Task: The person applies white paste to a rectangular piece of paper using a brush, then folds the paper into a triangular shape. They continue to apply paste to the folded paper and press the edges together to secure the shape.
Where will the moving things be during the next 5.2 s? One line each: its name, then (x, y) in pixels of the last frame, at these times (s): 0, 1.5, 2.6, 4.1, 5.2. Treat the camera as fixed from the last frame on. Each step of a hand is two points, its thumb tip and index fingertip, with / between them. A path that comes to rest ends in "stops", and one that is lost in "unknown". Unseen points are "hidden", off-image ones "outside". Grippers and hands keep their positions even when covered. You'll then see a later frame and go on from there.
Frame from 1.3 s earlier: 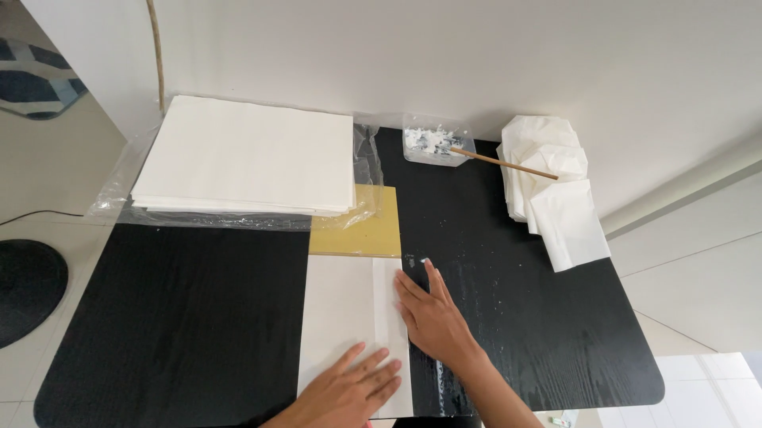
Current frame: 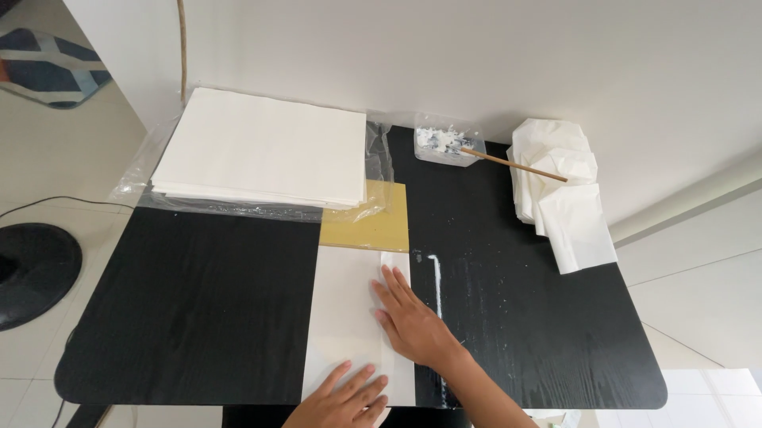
left hand: outside/(388, 400) (327, 405)/(317, 383) (367, 401)/(362, 350) (347, 354)/(351, 334) (370, 321)/(363, 324)
right hand: (377, 315)/(373, 282) (398, 401)/(399, 367) (392, 393)/(379, 355) (395, 369)/(394, 335) (385, 353)/(394, 316)

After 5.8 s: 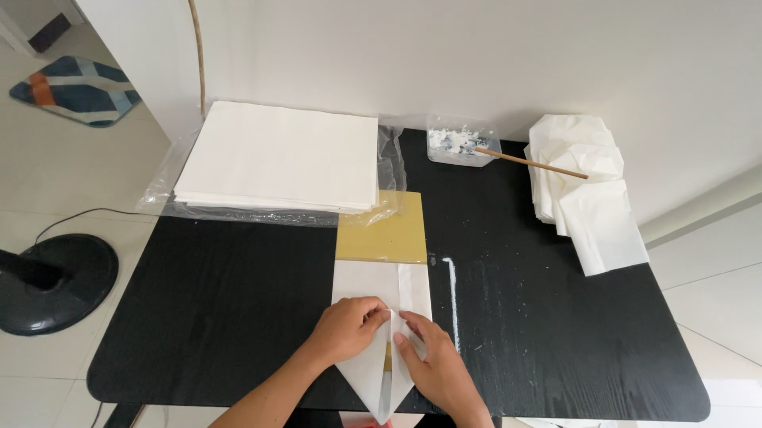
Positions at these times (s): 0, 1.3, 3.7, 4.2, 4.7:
white paper sheet folded into a bag: (381, 329) (378, 322) (381, 289) (385, 292) (381, 301)
left hand: (390, 312)/(386, 323) (365, 355)/(361, 345) (374, 363)/(383, 296) (379, 364)/(385, 293) (391, 358)/(390, 326)
right hand: (398, 336)/(402, 313) (388, 351)/(400, 320) (391, 295)/(383, 294) (383, 326)/(389, 311) (402, 329)/(407, 317)

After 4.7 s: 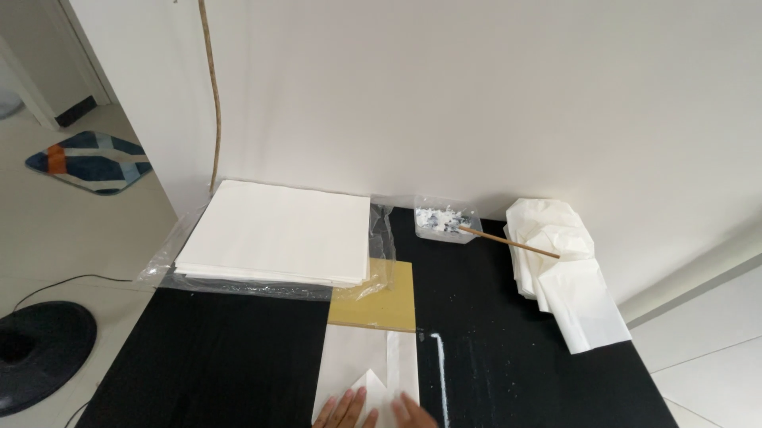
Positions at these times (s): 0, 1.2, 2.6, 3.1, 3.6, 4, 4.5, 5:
white paper sheet folded into a bag: (368, 378) hidden (367, 416) stops

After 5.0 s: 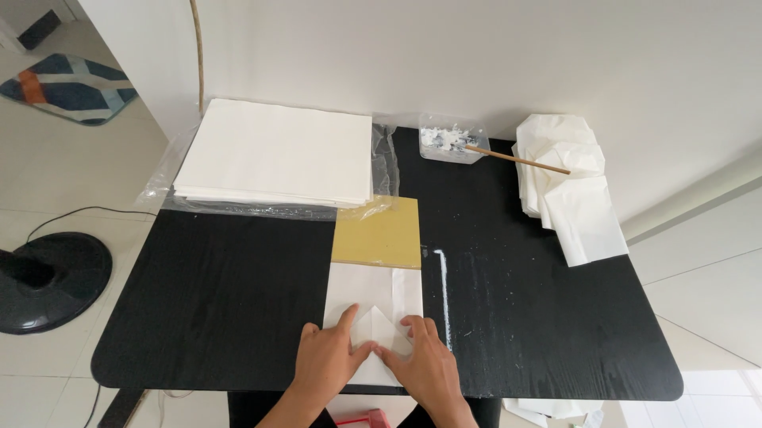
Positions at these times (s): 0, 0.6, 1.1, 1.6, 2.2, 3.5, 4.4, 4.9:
white paper sheet folded into a bag: (374, 325) (378, 309) stops
left hand: (377, 345)/(358, 308) (380, 328)/(362, 306) (372, 323)/(360, 309) (364, 315)/(372, 305) (382, 326)/(384, 318) (368, 315)/(371, 317) (367, 334)/(373, 333) (377, 385)/(379, 343)
right hand: (374, 344)/(402, 326) (380, 330)/(401, 311) (396, 316)/(399, 317) (395, 319)/(395, 319) (392, 326)/(393, 320) (400, 321)/(396, 315) (395, 336)/(388, 326) (396, 349)/(381, 340)

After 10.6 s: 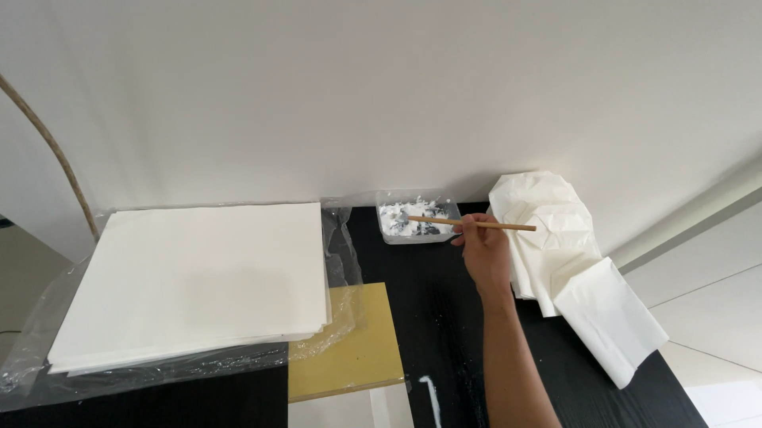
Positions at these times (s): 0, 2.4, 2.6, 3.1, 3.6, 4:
white paper sheet folded into a bag: hidden (347, 409) outside outside outside outside
wooden-handled paste brush: (468, 222) (522, 229) (577, 287) outside outside outside
right hand: (469, 217)/(464, 223) (555, 221)/(534, 232) (637, 272)/(598, 284) outside outside outside

